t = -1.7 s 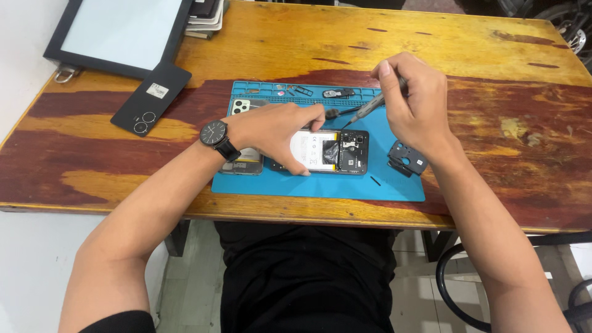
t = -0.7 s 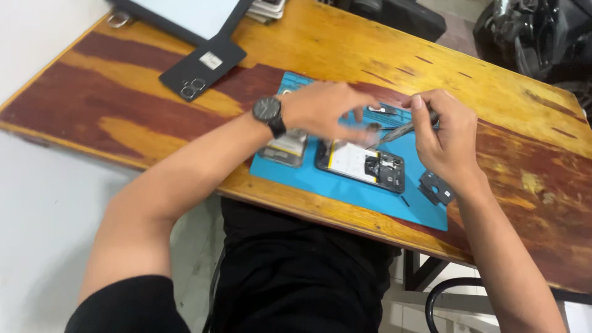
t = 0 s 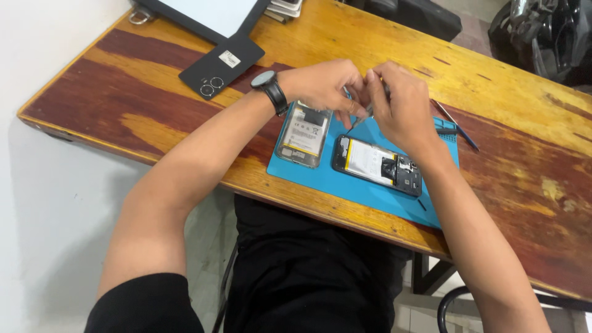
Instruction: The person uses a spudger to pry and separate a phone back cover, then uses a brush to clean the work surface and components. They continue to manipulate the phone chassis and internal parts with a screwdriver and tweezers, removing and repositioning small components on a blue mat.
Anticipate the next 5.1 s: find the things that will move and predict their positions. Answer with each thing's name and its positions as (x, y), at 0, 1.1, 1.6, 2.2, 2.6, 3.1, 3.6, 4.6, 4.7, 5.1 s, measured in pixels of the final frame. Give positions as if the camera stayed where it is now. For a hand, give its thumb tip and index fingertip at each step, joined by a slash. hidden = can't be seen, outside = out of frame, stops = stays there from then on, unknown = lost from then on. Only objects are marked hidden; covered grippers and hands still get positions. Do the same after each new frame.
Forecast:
gray precision screwdriver: (367, 113) (365, 115) (363, 112) (356, 115) (356, 117) (353, 119) (363, 112) (358, 121) (365, 116) (372, 130)
left hand: (363, 115)/(362, 114) (363, 118)/(360, 116) (362, 119)/(358, 115) (361, 124)/(354, 115) (359, 125)/(356, 117) (345, 125)/(340, 111) (327, 142)/(338, 117) (332, 137)/(331, 115) (328, 137)/(336, 119) (338, 137)/(331, 119)
right hand: (369, 76)/(373, 79) (365, 78)/(371, 84) (364, 79)/(369, 83) (360, 84)/(364, 89) (361, 83)/(363, 88) (348, 98)/(353, 88) (354, 127)/(348, 98) (356, 107)/(366, 100) (357, 97)/(367, 96) (357, 107)/(374, 126)

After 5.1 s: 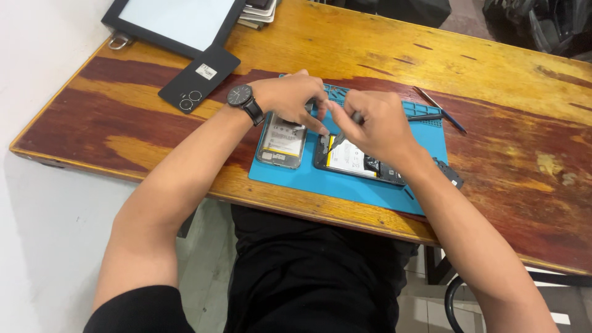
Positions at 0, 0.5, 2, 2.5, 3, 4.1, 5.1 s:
left hand: (321, 137)/(314, 119) (322, 138)/(314, 117) (329, 117)/(342, 114) (324, 110)/(325, 117) (329, 96)/(326, 117) (314, 120)/(333, 131) (330, 142)/(337, 137)
right hand: (332, 106)/(351, 123) (332, 107)/(353, 122) (341, 138)/(326, 99) (323, 123)/(320, 108) (330, 120)/(326, 109) (327, 105)/(347, 122) (322, 103)/(340, 120)

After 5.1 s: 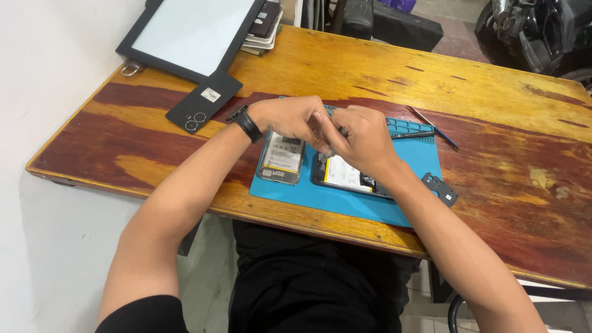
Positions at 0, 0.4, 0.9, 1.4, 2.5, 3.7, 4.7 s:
left hand: (327, 155)/(334, 150) (324, 161)/(330, 150) (318, 171)/(324, 152) (323, 157)/(320, 148) (325, 153)/(323, 146) (334, 133)/(318, 144) (330, 134)/(322, 149)
right hand: (318, 119)/(336, 134) (314, 124)/(320, 126) (311, 128)/(318, 131) (313, 132)/(328, 138) (314, 158)/(307, 113) (315, 140)/(328, 135) (311, 138)/(330, 134)

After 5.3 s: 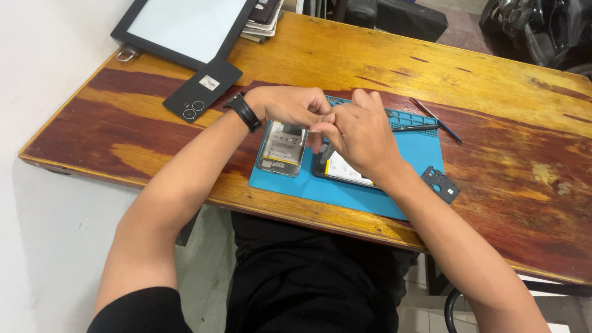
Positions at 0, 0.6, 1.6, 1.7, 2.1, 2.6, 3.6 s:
gray precision screwdriver: (329, 149) hidden (327, 150) (328, 149) (322, 154) (332, 142) (340, 143)
left hand: (332, 128)/(323, 140) (331, 122)/(323, 132) (333, 126)/(309, 132) (333, 125)/(309, 129) (325, 136)/(316, 134) (308, 49)/(305, 100) (324, 138)/(318, 122)
right hand: (311, 133)/(330, 127) (309, 132)/(326, 122) (314, 131)/(324, 126) (314, 127)/(323, 124) (303, 147)/(313, 116) (318, 144)/(314, 120) (315, 130)/(342, 137)

